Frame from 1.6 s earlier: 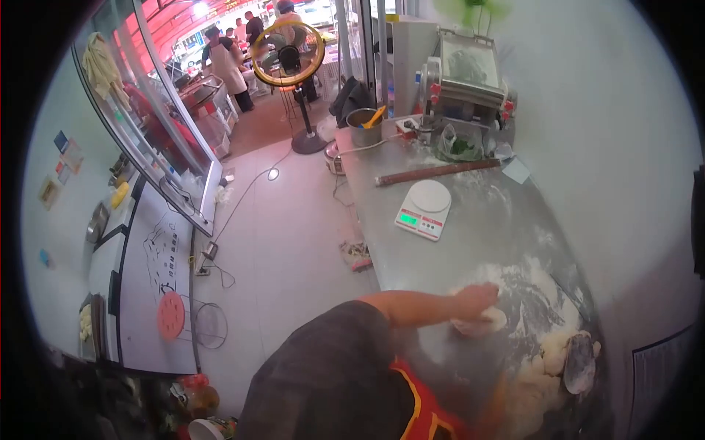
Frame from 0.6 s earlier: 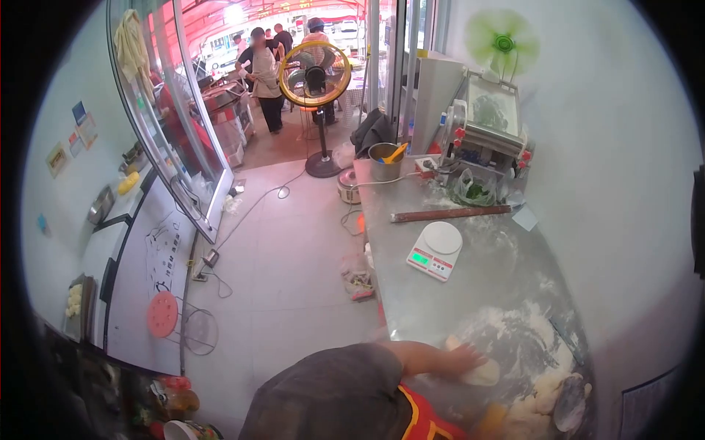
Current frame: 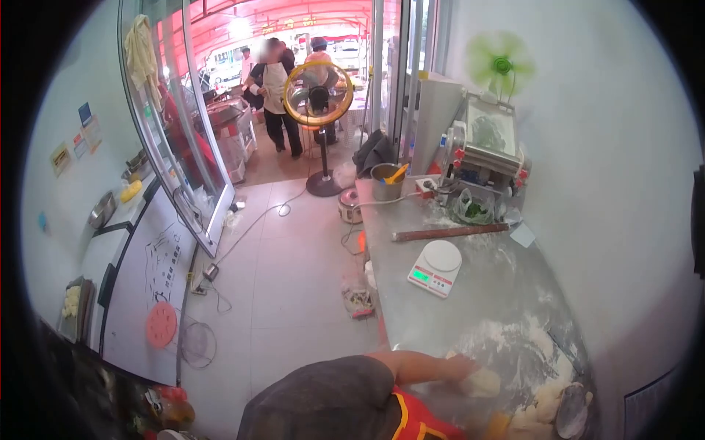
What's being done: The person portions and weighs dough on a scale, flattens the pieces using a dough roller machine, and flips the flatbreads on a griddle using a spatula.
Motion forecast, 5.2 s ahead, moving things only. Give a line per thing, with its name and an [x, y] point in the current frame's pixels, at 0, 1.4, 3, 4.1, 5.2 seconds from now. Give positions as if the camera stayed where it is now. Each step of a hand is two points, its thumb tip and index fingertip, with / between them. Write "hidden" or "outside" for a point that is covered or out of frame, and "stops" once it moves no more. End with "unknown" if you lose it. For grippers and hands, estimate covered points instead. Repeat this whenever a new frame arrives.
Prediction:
yellow dough scraper: [499, 425] [495, 426] hidden [488, 432] [469, 330]
main working lump of dough: [478, 379] [486, 375] hidden [475, 343] [483, 322]

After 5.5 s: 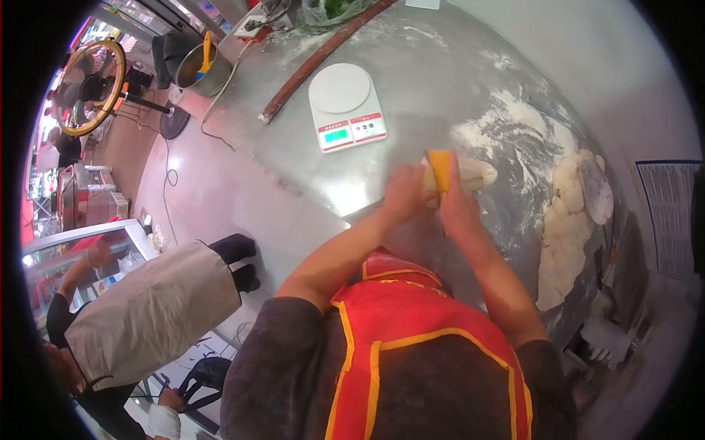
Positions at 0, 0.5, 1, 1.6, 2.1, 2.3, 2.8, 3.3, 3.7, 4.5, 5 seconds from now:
yellow dough scraper: [439, 169] [439, 167] [453, 182] [473, 205] [393, 130] [324, 92] [312, 96] [456, 179] [482, 205] [477, 208] [484, 210]
main working lump of dough: [465, 175] [449, 188] stops
triangular dough portion: hidden [348, 86] [340, 87] [340, 87] [338, 86] [331, 84] [331, 81] [334, 89] [337, 86] [353, 82] [422, 119]
tiny dough scrap: hidden hidden hidden hidden hidden hidden hidden [389, 165] [421, 171] stops
left hand: [432, 194]/[422, 170] [348, 89]/[336, 76] [417, 163]/[417, 143] [425, 177]/[421, 168] [326, 98]/[317, 93] [323, 105]/[319, 100] [317, 107]/[315, 108] [379, 169]/[379, 157] [324, 91]/[306, 73] [357, 89]/[343, 73] [404, 151]/[403, 127]
right hand: [450, 196]/[457, 154] [443, 189]/[457, 151] [459, 198]/[476, 158] [473, 224]/[499, 187] [406, 147]/[416, 98] [352, 113]/[337, 68] [335, 116]/[315, 79] [465, 189]/[483, 143] [490, 219]/[514, 178] [485, 223]/[514, 186] [492, 225]/[518, 188]

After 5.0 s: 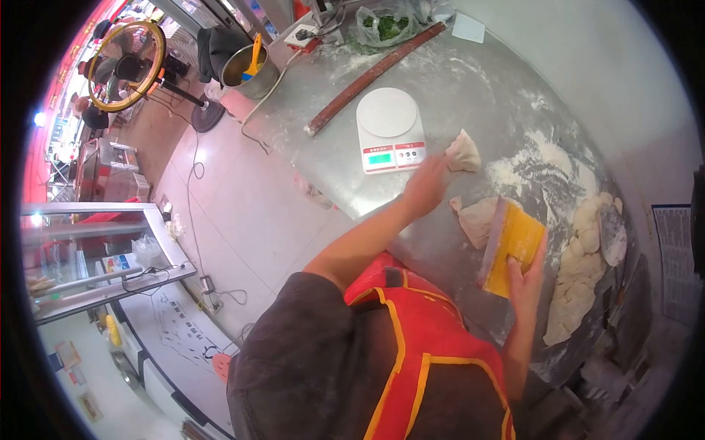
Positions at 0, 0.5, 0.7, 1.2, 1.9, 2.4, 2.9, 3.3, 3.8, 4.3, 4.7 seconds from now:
yellow dough scraper: [512, 247] [511, 244] [513, 244] [518, 252] [517, 251] [520, 251] [514, 247] [513, 248] [513, 249] [508, 228] [467, 189]
main working lump of dough: [479, 221] [479, 221] [479, 221] [479, 221] [479, 221] [479, 221] [479, 221] [479, 221] [479, 221] [486, 224] [498, 199]
triangular dough portion: [463, 153] [463, 153] [463, 153] [463, 153] [463, 153] [461, 139] [400, 112] [393, 113] stops
tiny dough scrap: [456, 203] [456, 203] [456, 203] [456, 203] [456, 203] [456, 203] [456, 203] [458, 206] [439, 187] stops
left hand: [444, 182]/[445, 160] [420, 182]/[418, 169] [430, 188]/[428, 175] [456, 198]/[453, 180] [441, 183]/[436, 159] [458, 147]/[453, 126] [400, 124]/[394, 106] [452, 207]/[459, 200] [436, 192]/[436, 185] [465, 221]/[464, 205] [387, 127]/[370, 113]
right hand: [517, 262]/[544, 230] [517, 259]/[544, 226] [518, 258]/[546, 226] [522, 267]/[550, 238] [522, 266]/[549, 236] [523, 265]/[552, 237] [518, 261]/[548, 231] [517, 262]/[547, 232] [516, 263]/[545, 234] [511, 255]/[530, 222] [480, 212]/[495, 170]

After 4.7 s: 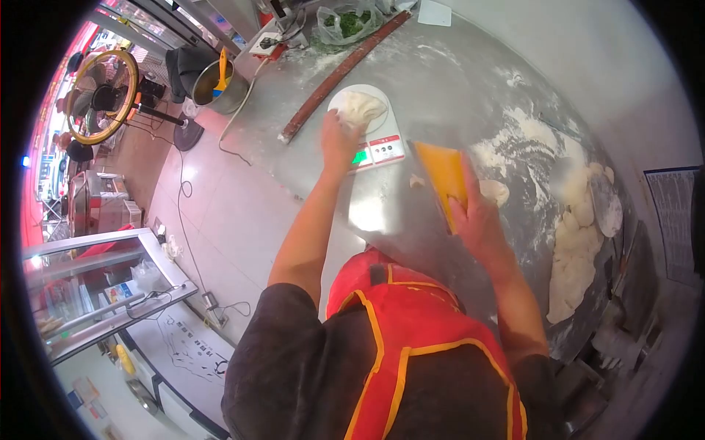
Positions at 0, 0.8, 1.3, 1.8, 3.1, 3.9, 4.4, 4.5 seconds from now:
yellow dough scraper: [442, 179] [443, 127] [425, 115] [469, 124] [468, 186] [466, 188] stops
main working lump of dough: [490, 194] [490, 194] [490, 194] [490, 194] [476, 206] [492, 193] stops
triangular dough portion: [359, 109] [416, 117] [447, 125] [440, 134] stops
left hand: [358, 124]/[340, 113] [427, 139]/[422, 135] [421, 135]/[418, 136] [414, 181]/[413, 177] [461, 215]/[447, 187] [386, 158]/[377, 140] [422, 201]/[423, 194] [418, 197]/[418, 191]
right hand: [459, 201]/[469, 156] [457, 150]/[462, 109] [442, 140]/[438, 100] [480, 142]/[490, 101] [482, 208]/[483, 172] [479, 211]/[480, 176] stops

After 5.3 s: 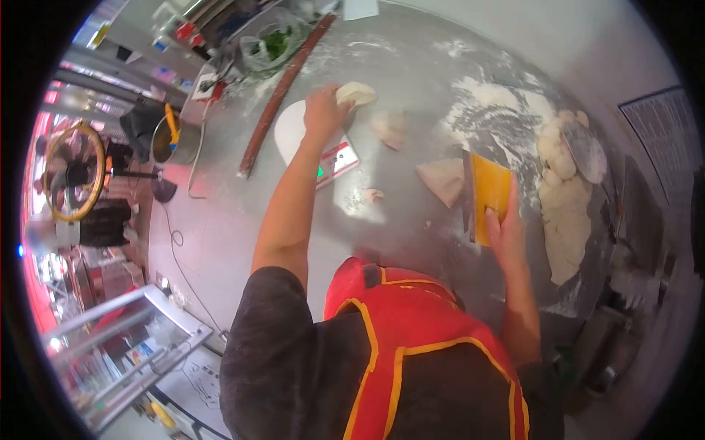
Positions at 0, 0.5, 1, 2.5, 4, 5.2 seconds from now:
yellow dough scraper: [488, 196] [469, 177] [443, 161] [448, 185] [510, 202] [521, 223]
main working lump of dough: [444, 179] [459, 180] [452, 177] hidden [455, 182] [480, 177]
oblong dough portion: [355, 95] [386, 93] stops
left hand: [348, 106]/[337, 90] [441, 185]/[431, 160] [440, 179]/[426, 165] [380, 202]/[380, 193] [448, 187]/[439, 168] [461, 184]/[459, 161]
right hand: [493, 209]/[516, 175] [489, 208]/[486, 167] [465, 187]/[456, 148] [461, 197]/[463, 156] [513, 214]/[536, 183] [522, 234]/[545, 210]

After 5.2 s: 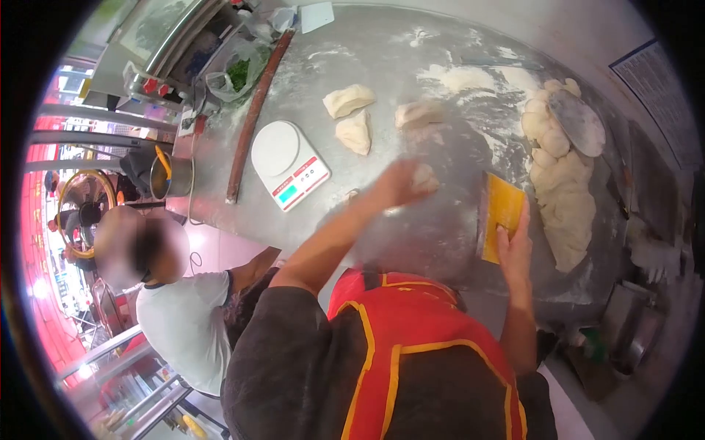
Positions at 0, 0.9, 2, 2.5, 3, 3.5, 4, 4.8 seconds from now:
yellow dough scraper: [501, 216] [448, 202] [411, 187] [447, 205] [396, 193] [453, 205] [454, 201] [427, 204]
main working lump of dough: [422, 179] [272, 141] [278, 143] [413, 182] [417, 181] [412, 180] [296, 151] [265, 155]
left hand: [429, 182]/[426, 158] [262, 144]/[254, 136] [283, 146]/[268, 143] [404, 190]/[393, 174] [394, 194]/[387, 190] [405, 188]/[400, 166] [289, 151]/[282, 142] [238, 163]/[240, 162]
right hand: [504, 228]/[528, 198] [454, 216]/[472, 176] [422, 201]/[434, 157] [453, 226]/[469, 184] [415, 220]/[407, 179] [452, 229]/[474, 190] [459, 217]/[489, 180] [434, 219]/[458, 178]

